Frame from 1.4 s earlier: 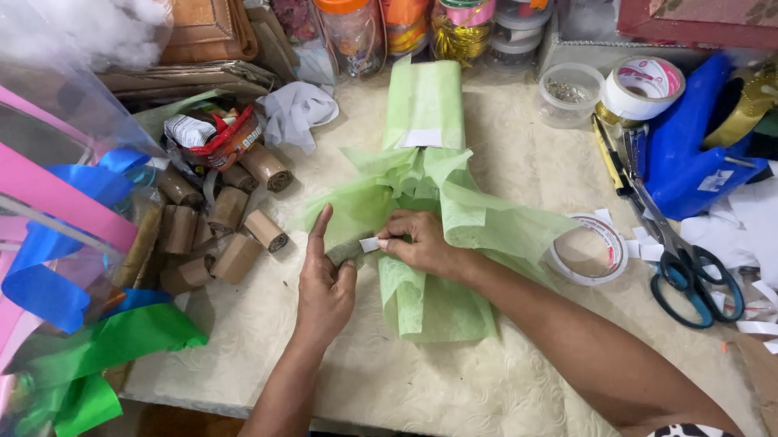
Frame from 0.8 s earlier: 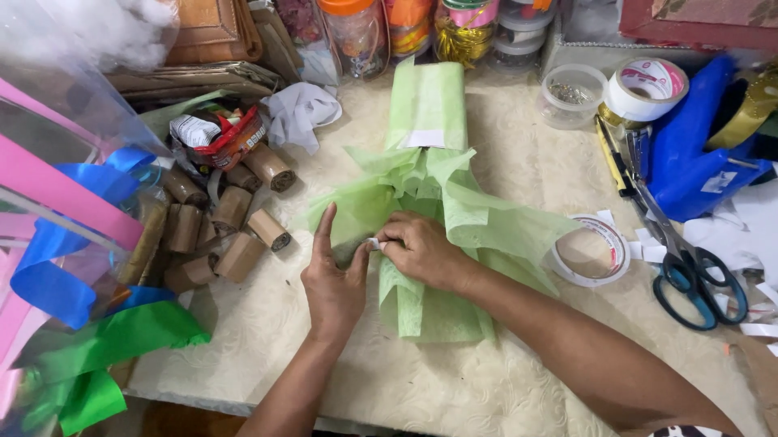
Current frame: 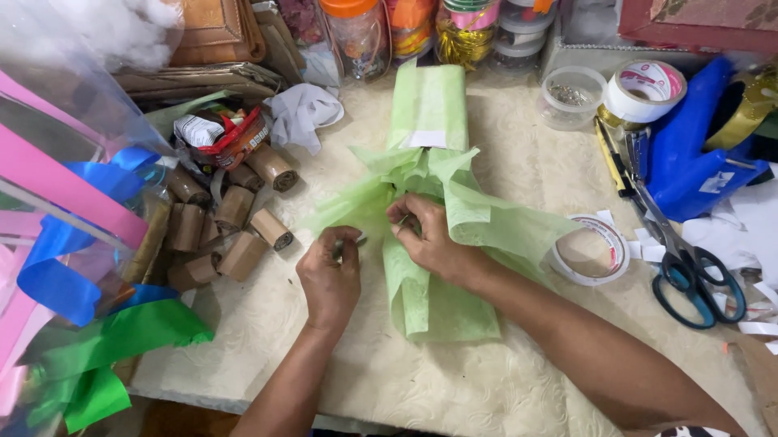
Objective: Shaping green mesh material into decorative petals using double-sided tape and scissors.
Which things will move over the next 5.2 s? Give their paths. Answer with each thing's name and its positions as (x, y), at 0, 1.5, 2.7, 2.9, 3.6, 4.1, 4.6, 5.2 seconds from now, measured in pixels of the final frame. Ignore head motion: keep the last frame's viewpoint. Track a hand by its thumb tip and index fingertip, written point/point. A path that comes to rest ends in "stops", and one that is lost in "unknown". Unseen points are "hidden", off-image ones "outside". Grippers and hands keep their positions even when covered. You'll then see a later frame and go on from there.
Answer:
left hand: (350, 239)/(359, 237) (358, 242)/(356, 219) (354, 253)/(350, 216) (358, 256)/(349, 216) (361, 249)/(339, 213) (363, 245)/(343, 214) (364, 246)/(340, 213) (360, 248)/(334, 215)
right hand: (395, 225)/(388, 215) (362, 261)/(349, 251) (379, 242)/(384, 241) (378, 244)/(384, 241) (377, 240)/(383, 243) (385, 244)/(383, 244) (394, 238)/(388, 243) (381, 242)/(385, 244)

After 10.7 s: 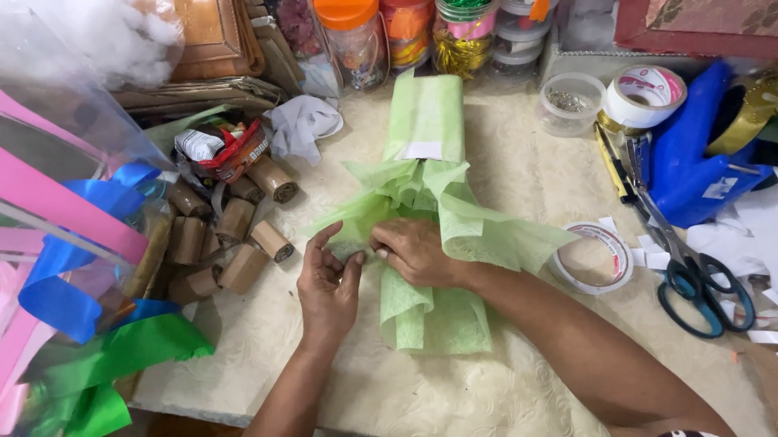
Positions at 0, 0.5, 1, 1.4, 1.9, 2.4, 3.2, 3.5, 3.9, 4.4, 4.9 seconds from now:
right hand: (378, 247)/(382, 251) (372, 252)/(384, 256) (372, 255)/(383, 256) (376, 259)/(383, 256) (374, 250)/(382, 256) (385, 257)/(381, 257) (387, 257)/(387, 257) (388, 253)/(388, 255) (389, 258)/(386, 256) (389, 253)/(388, 255) (400, 223)/(397, 229)

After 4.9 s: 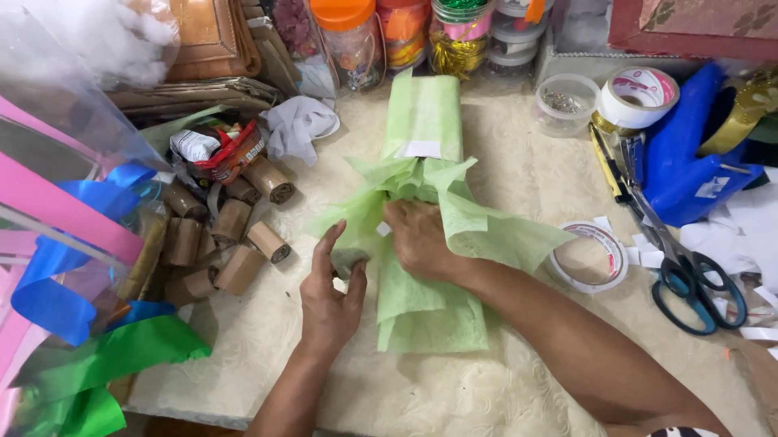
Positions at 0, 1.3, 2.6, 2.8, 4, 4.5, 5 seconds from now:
light green mesh bouquet wrap: (424, 198) (424, 216) stops
left hand: (358, 267)/(339, 226) (348, 256)/(351, 229) (352, 248)/(351, 223) stops
right hand: (398, 223)/(395, 229) (418, 360)/(399, 318) (397, 303)/(415, 312) (397, 307)/(407, 312) (396, 317)/(392, 295) (396, 316)/(392, 293) (395, 315)/(388, 280)

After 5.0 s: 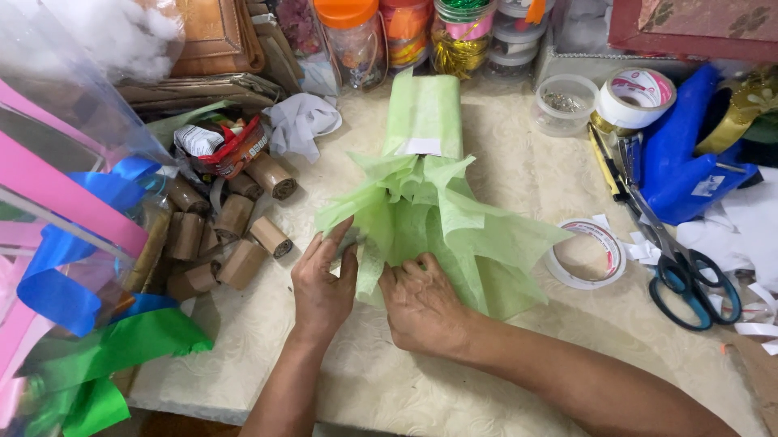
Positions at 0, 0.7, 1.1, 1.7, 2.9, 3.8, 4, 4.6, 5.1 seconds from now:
left hand: (350, 246)/(354, 217) (354, 247)/(356, 218) (350, 250)/(342, 221) (359, 279)/(332, 223) (347, 268)/(322, 235) (457, 228)/(462, 196) (442, 245)/(451, 195) (456, 276)/(413, 269) (437, 244)/(389, 196)
right hand: (392, 310)/(385, 276) (387, 313)/(382, 267) (379, 309)/(380, 270) (386, 318)/(381, 255) (500, 230)/(498, 201) (519, 228)/(520, 230) (525, 221)/(522, 223) (503, 258)/(477, 238) (488, 249)/(472, 242)

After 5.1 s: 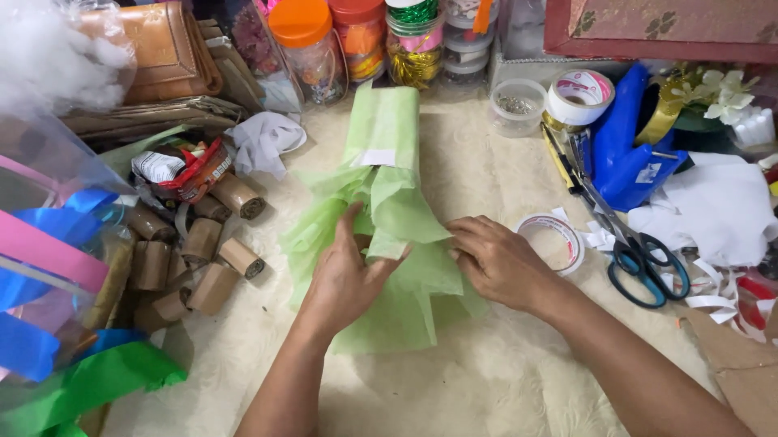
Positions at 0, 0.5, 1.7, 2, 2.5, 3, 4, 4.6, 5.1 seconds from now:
left hand: (405, 252)/(356, 209) (447, 267)/(412, 240) (410, 267)/(403, 280) (410, 266)/(401, 285) (413, 252)/(412, 276) (420, 284)/(406, 282) (424, 269)/(403, 289) (436, 268)/(418, 273) (429, 268)/(414, 279)
right hand: (457, 252)/(442, 246) (446, 255)/(434, 247) (478, 239)/(470, 238) (498, 225)/(483, 221) (469, 263)/(452, 260) (459, 274)/(435, 261) (445, 261)/(446, 263) (438, 264)/(442, 269) (443, 259)/(439, 266)

